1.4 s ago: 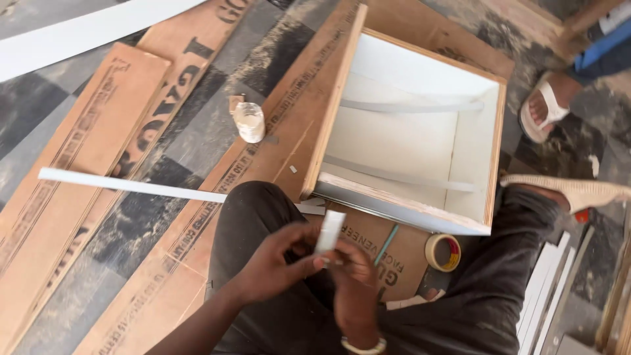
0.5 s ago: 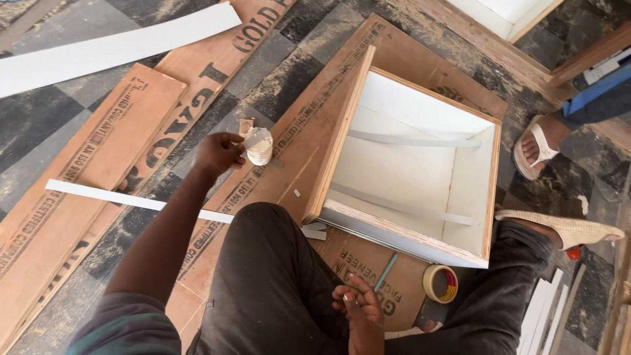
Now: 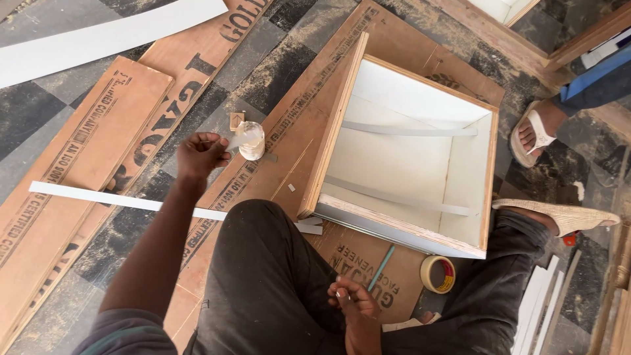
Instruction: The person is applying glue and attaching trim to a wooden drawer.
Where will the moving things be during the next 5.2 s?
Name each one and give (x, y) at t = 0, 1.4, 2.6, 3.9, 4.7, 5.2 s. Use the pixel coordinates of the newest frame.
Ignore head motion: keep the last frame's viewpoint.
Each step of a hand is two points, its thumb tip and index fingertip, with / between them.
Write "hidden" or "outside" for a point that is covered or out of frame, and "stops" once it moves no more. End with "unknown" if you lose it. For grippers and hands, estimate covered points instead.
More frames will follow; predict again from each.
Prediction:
long grey-white trim strip: (396, 198) (396, 198) (422, 218) (411, 220) (400, 219) (400, 220)
left hand: (224, 141)/(221, 142) (339, 135)/(333, 124) (283, 160)/(283, 161) (326, 202)/(327, 188) (325, 199)/(325, 185) (320, 210)/(313, 168)
right hand: (340, 289)/(339, 280) (388, 252)/(387, 248) (429, 234)/(420, 208) (410, 230)/(403, 209) (404, 226)/(398, 209) (337, 206)/(345, 180)

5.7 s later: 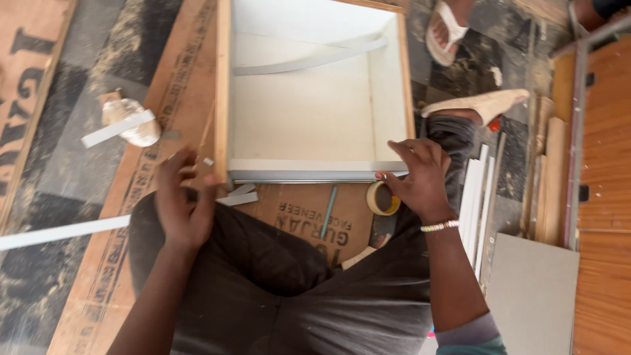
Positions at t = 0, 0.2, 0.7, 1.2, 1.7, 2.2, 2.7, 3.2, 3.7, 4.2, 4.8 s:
wooden drawer with white interior: (314, 89) (314, 89) (311, 92) (296, 81) (309, 92) (272, 90) (274, 83) (276, 88) (282, 89) (280, 85) (280, 116)
short white glue spreader strip: (118, 128) (118, 128) (118, 128) (118, 128) (118, 128) (118, 128) (118, 128) (118, 128) (104, 129) (50, 139) (50, 139)
white glue cup: (133, 123) (133, 123) (133, 123) (133, 123) (133, 123) (133, 123) (133, 123) (137, 142) (111, 146) (58, 152) (58, 152)
long grey-white trim strip: (317, 166) (197, 47) stops
left hand: (221, 182)/(197, 154) (216, 188)/(210, 182) (216, 133)/(183, 128) (165, 17)/(143, 6) (204, 114)/(216, 105) (102, 96)/(124, 96) (43, 174)/(33, 153) (153, 168)/(94, 144) (131, 163)/(102, 150) (82, 196)/(20, 189) (229, 175)/(226, 171)
right hand: (377, 178)/(390, 146) (413, 148)/(433, 123) (384, 152)/(398, 146) (353, 164)/(365, 161) (416, 125)/(428, 127) (349, 179)/(366, 181) (333, 158)/(357, 145) (339, 162)/(355, 155) (346, 164)/(359, 159) (342, 162)/(357, 158) (336, 206)/(333, 199)

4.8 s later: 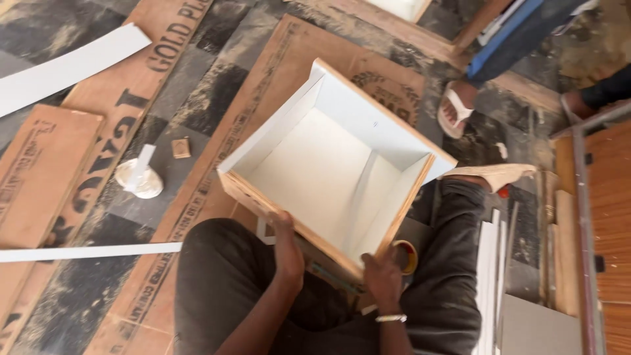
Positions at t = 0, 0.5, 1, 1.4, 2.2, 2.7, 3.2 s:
roll of masking tape: (402, 257) (399, 258) (420, 257) (478, 183) (413, 251) (381, 264) (395, 273)
left hand: (281, 216)/(273, 213) (290, 239)/(283, 235) (275, 237)/(281, 238) (286, 196)/(244, 176) (357, 248)/(345, 209) (381, 288)/(375, 263) (374, 300)/(367, 266)
right hand: (368, 261)/(365, 254) (392, 260)/(399, 252) (420, 256)/(420, 256) (455, 181)/(480, 172) (448, 281)/(432, 270) (387, 302)/(382, 271) (378, 305)/(383, 288)

